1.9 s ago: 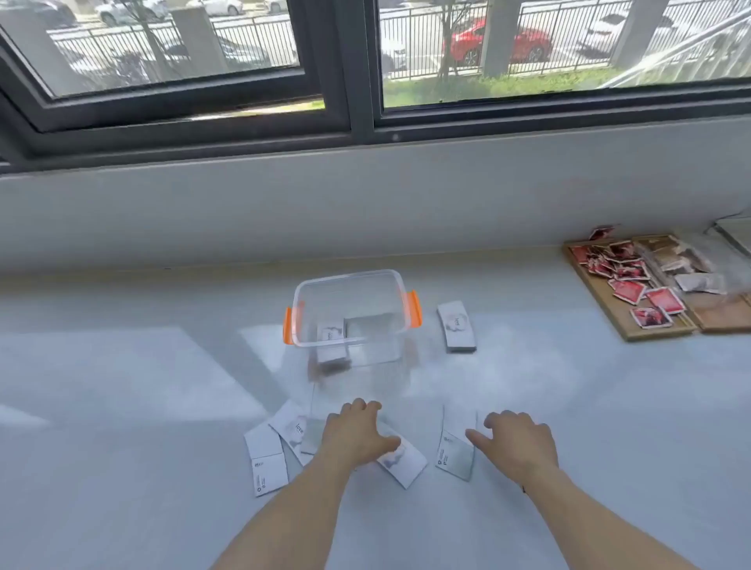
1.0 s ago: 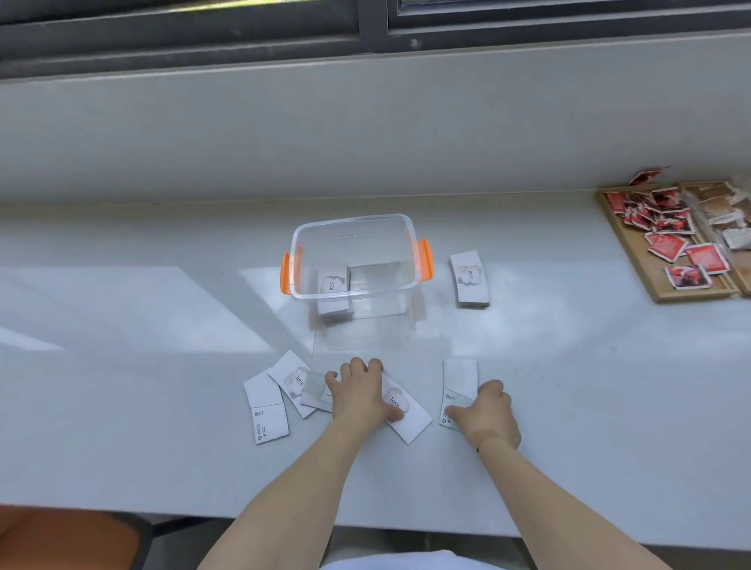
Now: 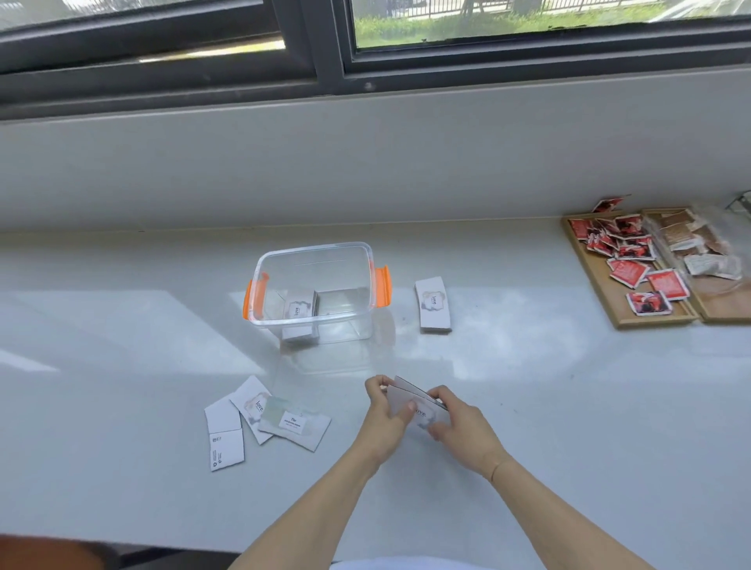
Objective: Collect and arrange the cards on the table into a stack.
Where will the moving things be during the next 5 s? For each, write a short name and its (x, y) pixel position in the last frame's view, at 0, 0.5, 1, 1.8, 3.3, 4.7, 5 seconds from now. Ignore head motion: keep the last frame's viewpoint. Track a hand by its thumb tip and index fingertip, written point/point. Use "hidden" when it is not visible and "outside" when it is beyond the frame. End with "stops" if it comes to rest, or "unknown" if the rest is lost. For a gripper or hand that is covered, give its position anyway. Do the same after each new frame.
white card with floral emblem: (417, 409) (416, 418) (413, 419) (416, 423) (418, 424) (417, 428) (415, 430)
white card with floral emblem: (253, 405) (253, 405) (253, 405) (253, 405) (253, 405) (260, 410) (291, 409)
left hand: (413, 403)/(396, 381) (417, 410)/(409, 420) (408, 409)/(402, 409) (289, 429)/(287, 397) (403, 434)/(415, 416) (257, 420)/(262, 387) (281, 392)/(289, 387)
right hand: (435, 424)/(426, 404) (451, 433)/(431, 419) (435, 435)/(430, 424) (432, 441)/(426, 415) (433, 441)/(430, 426) (426, 450)/(426, 417) (423, 451)/(424, 415)

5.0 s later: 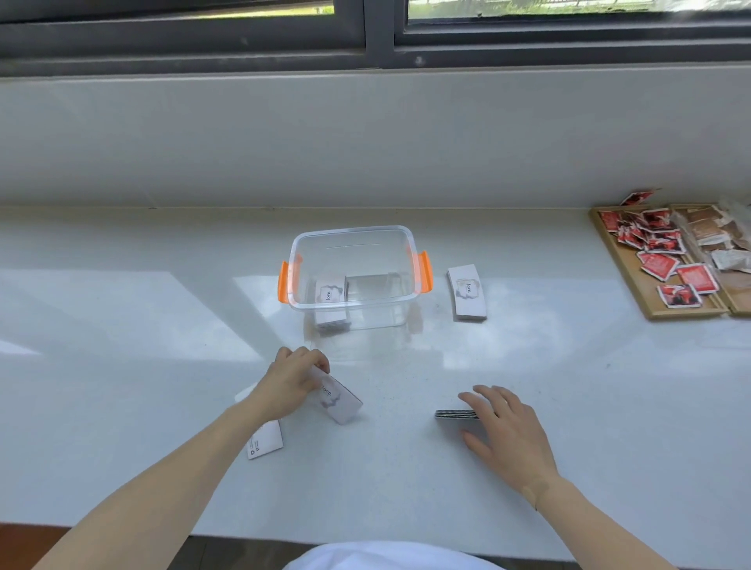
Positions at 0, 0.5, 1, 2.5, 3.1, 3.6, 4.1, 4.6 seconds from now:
white card with floral emblem: (334, 395) (484, 392) hidden hidden hidden hidden hidden hidden
white card with small text: (263, 431) (263, 431) (263, 431) (269, 416) (359, 377) (449, 385) hidden hidden
left hand: (319, 377)/(329, 373) (421, 393)/(441, 390) (439, 424)/(465, 402) (255, 440)/(283, 379) (333, 368)/(340, 367) (412, 386)/(434, 383) (433, 424)/(453, 393) (443, 414)/(449, 396)
right hand: (466, 438)/(467, 403) (464, 431)/(472, 376) (467, 424)/(468, 387) (459, 430)/(461, 401) (457, 435)/(459, 401) (453, 425)/(458, 372) (454, 422)/(456, 383) (458, 413)/(466, 405)

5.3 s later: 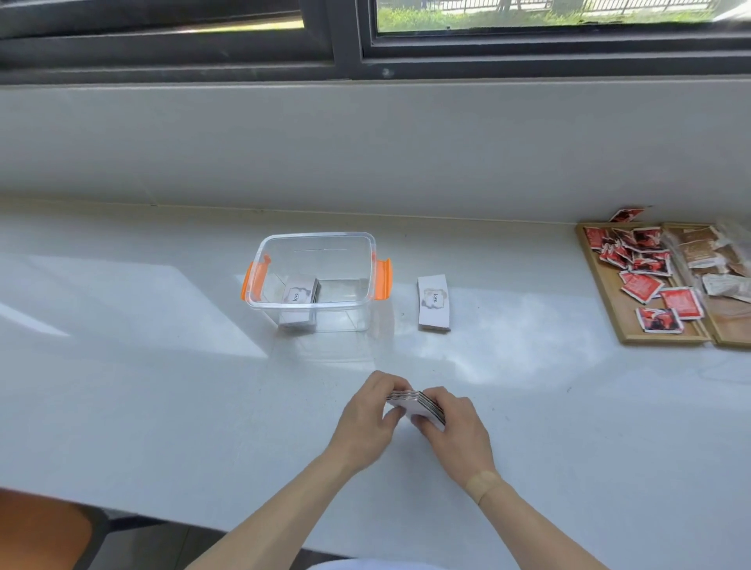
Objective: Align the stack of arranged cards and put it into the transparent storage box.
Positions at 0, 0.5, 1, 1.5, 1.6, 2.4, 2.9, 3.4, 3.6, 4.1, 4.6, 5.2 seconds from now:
white card with floral emblem: (415, 407) (434, 422) (438, 418) (429, 406) (429, 404) (436, 295) hidden hidden hidden hidden hidden hidden
stack of white cards: (433, 302) (433, 302) (433, 302) (433, 302) (433, 302) (433, 302) (432, 296) (431, 297) (431, 301) (433, 361) (423, 399) (413, 400)
left hand: (399, 409)/(409, 391) (423, 456)/(431, 396) (414, 449)/(435, 390) (418, 408)/(417, 383) (417, 403)/(420, 388) (427, 297)/(425, 287) (423, 293)/(420, 291) (421, 300)/(424, 306) (420, 312)/(430, 311) (416, 383)/(398, 349) (407, 409)/(413, 388) (404, 413)/(407, 372)
right hand: (415, 415)/(418, 406) (423, 425)/(423, 408) (429, 426)/(439, 411) (436, 412)/(442, 403) (436, 409)/(441, 401) (446, 297)/(450, 287) (440, 295)/(448, 285) (436, 300)/(454, 300) (433, 308)/(438, 300) (447, 378)/(440, 353) (436, 407)/(420, 382) (424, 424)/(422, 396)

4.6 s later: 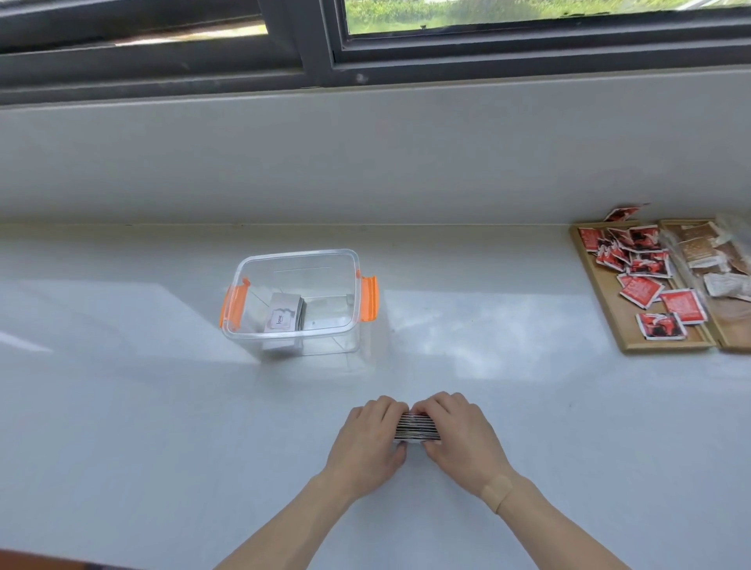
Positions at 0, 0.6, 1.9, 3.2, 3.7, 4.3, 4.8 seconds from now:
stack of white cards: (417, 428) (406, 427) (407, 426) (437, 425) (434, 426) (424, 432) (424, 442)
left hand: (400, 439)/(405, 416) (398, 443)/(399, 397) (363, 392)/(366, 374) (413, 441)/(414, 397) (412, 439)/(412, 395) (397, 448)/(410, 422) (391, 453)/(405, 427)
right hand: (431, 436)/(412, 410) (419, 452)/(416, 423) (417, 453)/(423, 429) (452, 460)/(473, 400) (442, 460)/(446, 393) (433, 450)/(428, 424) (428, 460)/(429, 432)

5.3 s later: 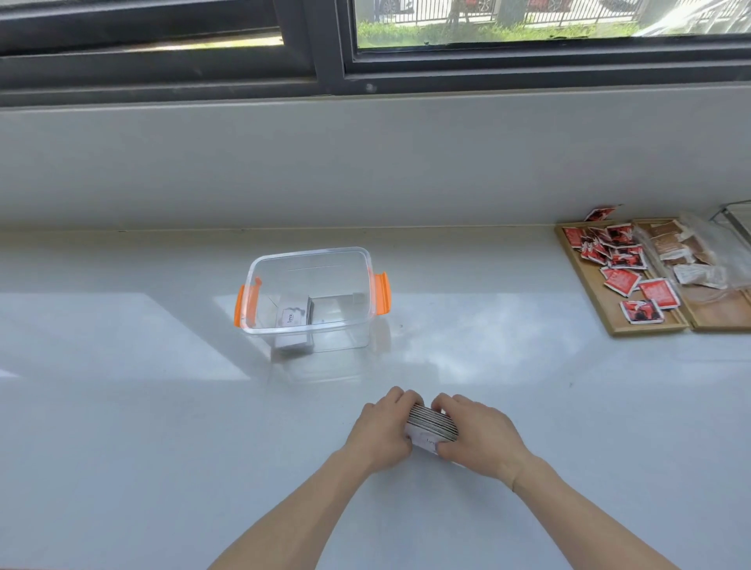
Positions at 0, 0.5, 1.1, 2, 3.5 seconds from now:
stack of white cards: (431, 429) (360, 415) (312, 310) (342, 309) (349, 308)
left hand: (403, 434)/(417, 402) (349, 422)/(350, 401) (298, 312)/(300, 304) (336, 300)/(329, 303) (339, 315)/(335, 320)
right hand: (439, 442)/(435, 413) (353, 423)/(364, 407) (353, 296)/(368, 272) (326, 285)/(348, 243) (328, 284)/(351, 240)

